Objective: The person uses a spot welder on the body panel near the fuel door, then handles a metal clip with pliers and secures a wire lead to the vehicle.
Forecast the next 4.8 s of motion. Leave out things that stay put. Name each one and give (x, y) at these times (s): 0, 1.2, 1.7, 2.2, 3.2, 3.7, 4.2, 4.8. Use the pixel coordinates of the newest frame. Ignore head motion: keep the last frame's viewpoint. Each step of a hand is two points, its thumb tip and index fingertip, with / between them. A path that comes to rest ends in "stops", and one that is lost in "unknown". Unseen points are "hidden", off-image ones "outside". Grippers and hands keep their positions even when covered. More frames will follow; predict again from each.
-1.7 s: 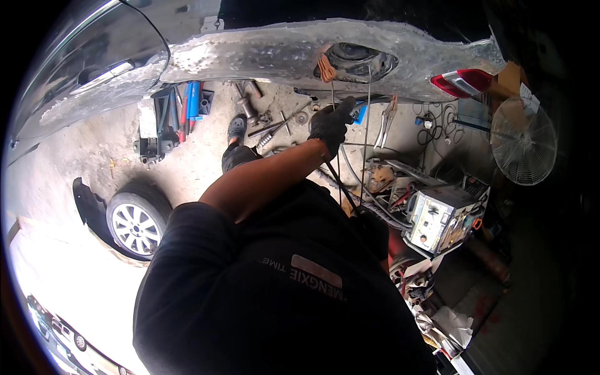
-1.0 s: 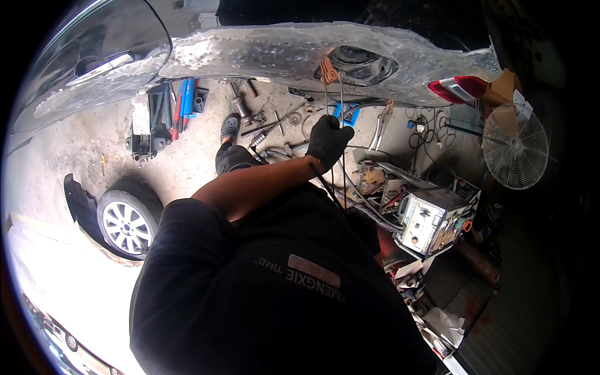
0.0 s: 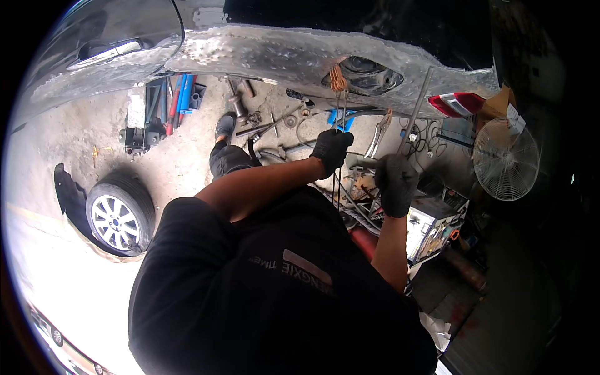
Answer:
long wire loop puller: (338, 150) (341, 151) (346, 145) (347, 147) (339, 182) (347, 213) (311, 251) (274, 207)
L-shaped steel rod: (413, 117) (410, 89) (414, 75) (413, 59) (316, 91) stops
left hand: (350, 138)/(344, 141) (353, 127)/(348, 131) (356, 126)/(353, 131) (355, 126)/(353, 133) (339, 131)/(341, 136) (353, 172)/(352, 165) (329, 216)/(328, 193) (295, 258)/(283, 249)
right hand: (391, 158)/(383, 165) (439, 97)/(440, 92) (424, 75)/(420, 69) (421, 57)/(417, 54) (419, 173)/(425, 166) (336, 231)/(335, 229) (336, 208)/(334, 211) (300, 185)/(301, 184)

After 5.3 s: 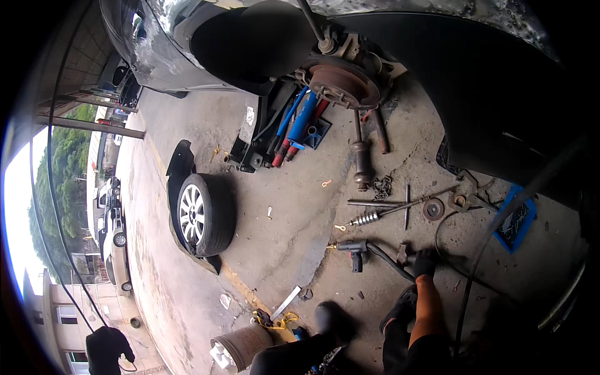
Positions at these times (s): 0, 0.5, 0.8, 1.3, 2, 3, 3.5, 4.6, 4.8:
long wire loop puller: (52, 216) (154, 183) (200, 284) outside hidden hidden outside hidden hidden
hammer with metal handle: (411, 256) (419, 292) outside outside hidden hidden hidden hidden hidden
left hand: (124, 347)/(134, 354) (145, 373)/(152, 363) outside outside unknown
right hand: (419, 258)/(421, 253) (412, 298)/(414, 294) outside/(387, 365) outside unknown

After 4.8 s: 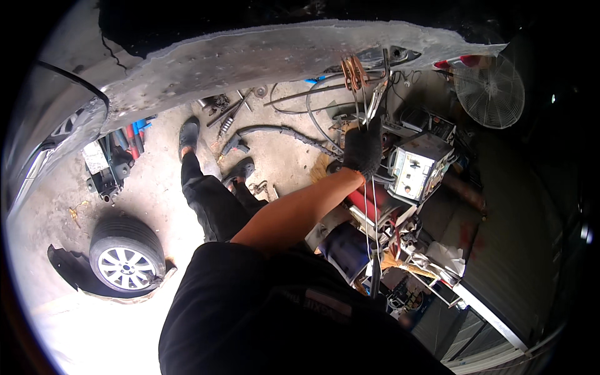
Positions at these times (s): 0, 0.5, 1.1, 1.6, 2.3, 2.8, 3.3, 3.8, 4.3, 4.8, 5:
long wire loop puller: (369, 173) (372, 178) (372, 176) (371, 183) (365, 180) (356, 181) (370, 184) (349, 183) (348, 190) (390, 177) (407, 166)
L-shaped steel rod: (326, 88) (326, 88) (326, 88) (326, 88) (326, 88) (347, 92) (300, 94) (220, 102) (218, 166) (280, 176) (290, 175)
hammer with metal handle: (376, 276) (381, 290) (379, 281) (379, 294) (370, 269) (361, 277) (344, 224) (323, 204) (310, 197) (295, 171) (296, 170)
left hand: (376, 140)/(377, 123) (379, 141)/(378, 133) (389, 113)/(386, 123) (384, 119)/(389, 126) (379, 123)/(370, 131) (346, 111)/(337, 121) (291, 73)/(302, 69) (302, 80)/(302, 83) (221, 138)/(239, 140) (280, 175)/(277, 176) (297, 186)/(292, 185)
right hand: (370, 296)/(376, 296) (372, 305)/(377, 305) (368, 301)/(372, 301) (365, 319)/(368, 317) (358, 288)/(363, 288) (342, 292)/(343, 296) (331, 249)/(335, 250) (317, 224)/(319, 216) (300, 219)/(303, 216) (276, 199)/(278, 196) (271, 197)/(272, 193)

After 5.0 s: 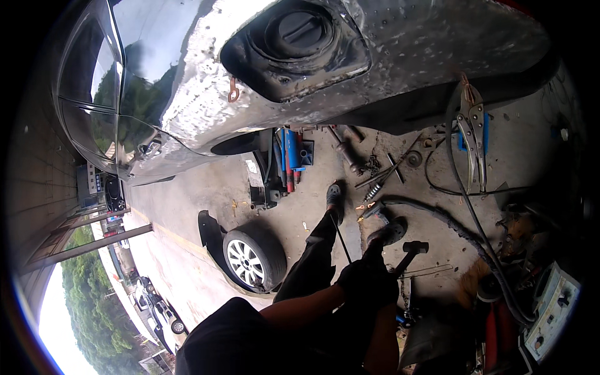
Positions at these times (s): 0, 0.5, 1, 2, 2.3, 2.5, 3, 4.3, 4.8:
long wire loop puller: (403, 274) (417, 260) (435, 222) (404, 184) stops
L-shaped steel rod: (344, 246) (358, 255) (381, 224) (377, 165) stops
hammer with metal handle: (408, 259) (419, 256) (428, 220) (402, 146) stops
bunch of copper pull rings: (232, 90) (232, 90) (232, 90) (251, 93) (256, 93) (316, 134) hidden (313, 218) (343, 199)
left hand: (375, 272)/(374, 269) (369, 263)/(370, 270) (371, 222)/(370, 217) (248, 109)/(237, 106) (258, 110)/(259, 111) (315, 150)/(321, 138) (325, 188)/(326, 187) (311, 212)/(311, 211) (343, 203)/(344, 202)
right hand: (375, 279)/(380, 276) (380, 256)/(387, 264) (401, 225)/(405, 224) (401, 251)/(402, 251) (411, 247)/(411, 252) (412, 242)/(412, 247) (373, 212)/(375, 211) (335, 182)/(337, 182) (343, 193)/(347, 193)

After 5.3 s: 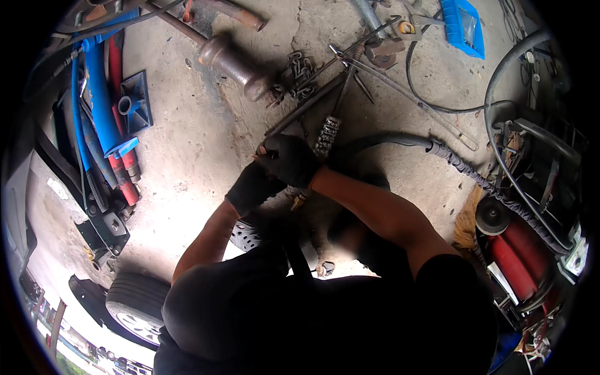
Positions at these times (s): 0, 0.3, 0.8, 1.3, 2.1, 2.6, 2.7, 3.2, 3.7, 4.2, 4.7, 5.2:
long wire loop puller: (412, 101) (412, 101) (412, 101) (412, 101) (412, 101) (439, 127) (440, 129) (439, 84) stops
L-shaped steel rod: (345, 53) (345, 53) (359, 45) (443, 49) (436, 66) stops
bunch of copper pull rings: (262, 152) (262, 151) (249, 168) (255, 177) (260, 177) (263, 184) (262, 184) (269, 182) (263, 168) (256, 162) (274, 152) (274, 147)
copper pull ring: hidden hidden hidden hidden (350, 95) (350, 95) (350, 95) (350, 95) (338, 101) (319, 112) (286, 131) (276, 132)
left hand: (282, 180)/(284, 168) (272, 156)/(273, 154) (240, 152)/(256, 163) (248, 162)/(261, 178) (262, 180)/(260, 182) (269, 181)/(266, 187) (266, 181)/(266, 188) (272, 179)/(273, 186) (263, 157)/(267, 165) (249, 152)/(261, 162) (275, 154)/(283, 159) (274, 155)/(286, 160)
right hand: (260, 157)/(266, 153) (260, 156)/(267, 149) (379, 40)/(375, 33) (464, 47)/(461, 44) (368, 73)/(373, 65) (378, 81)/(379, 70) (392, 82)/(391, 74) (364, 72)/(367, 70) (357, 96)/(354, 85) (362, 101)/(362, 92) (284, 140)/(280, 132) (277, 144)/(272, 142)

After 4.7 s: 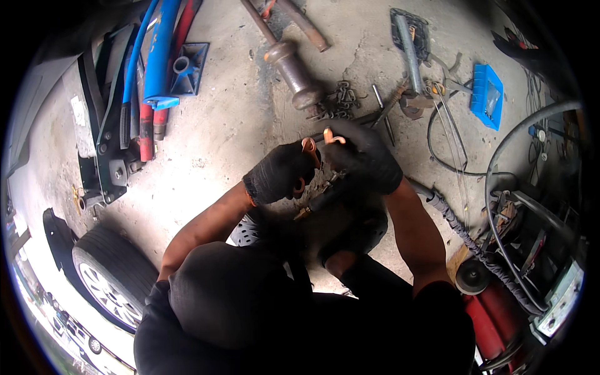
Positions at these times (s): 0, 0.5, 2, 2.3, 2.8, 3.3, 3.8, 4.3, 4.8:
spot welder gun with cable: (326, 197) (326, 197) (326, 197) (326, 197) (326, 197) (327, 199) (325, 200) (441, 230) hidden
bunch of copper pull rings: (311, 155) (316, 148) (294, 156) (292, 165) (303, 171) (303, 172) (301, 179) hidden hidden
copper pull ring: (333, 138) (325, 135) (327, 137) (312, 154) hidden hidden hidden hidden hidden
left hand: (313, 156)/(315, 164) (314, 155)/(320, 164) (278, 122)/(309, 145) (304, 170)/(307, 148) (308, 140)/(322, 148) (276, 116)/(278, 140) (221, 87)/(222, 117) unknown
right hand: (327, 145)/(324, 139) (321, 146)/(316, 144) (322, 142)/(317, 137) (310, 161)/(311, 155) (307, 163)/(314, 160) (328, 184)/(337, 166) (335, 207)/(333, 204) unknown

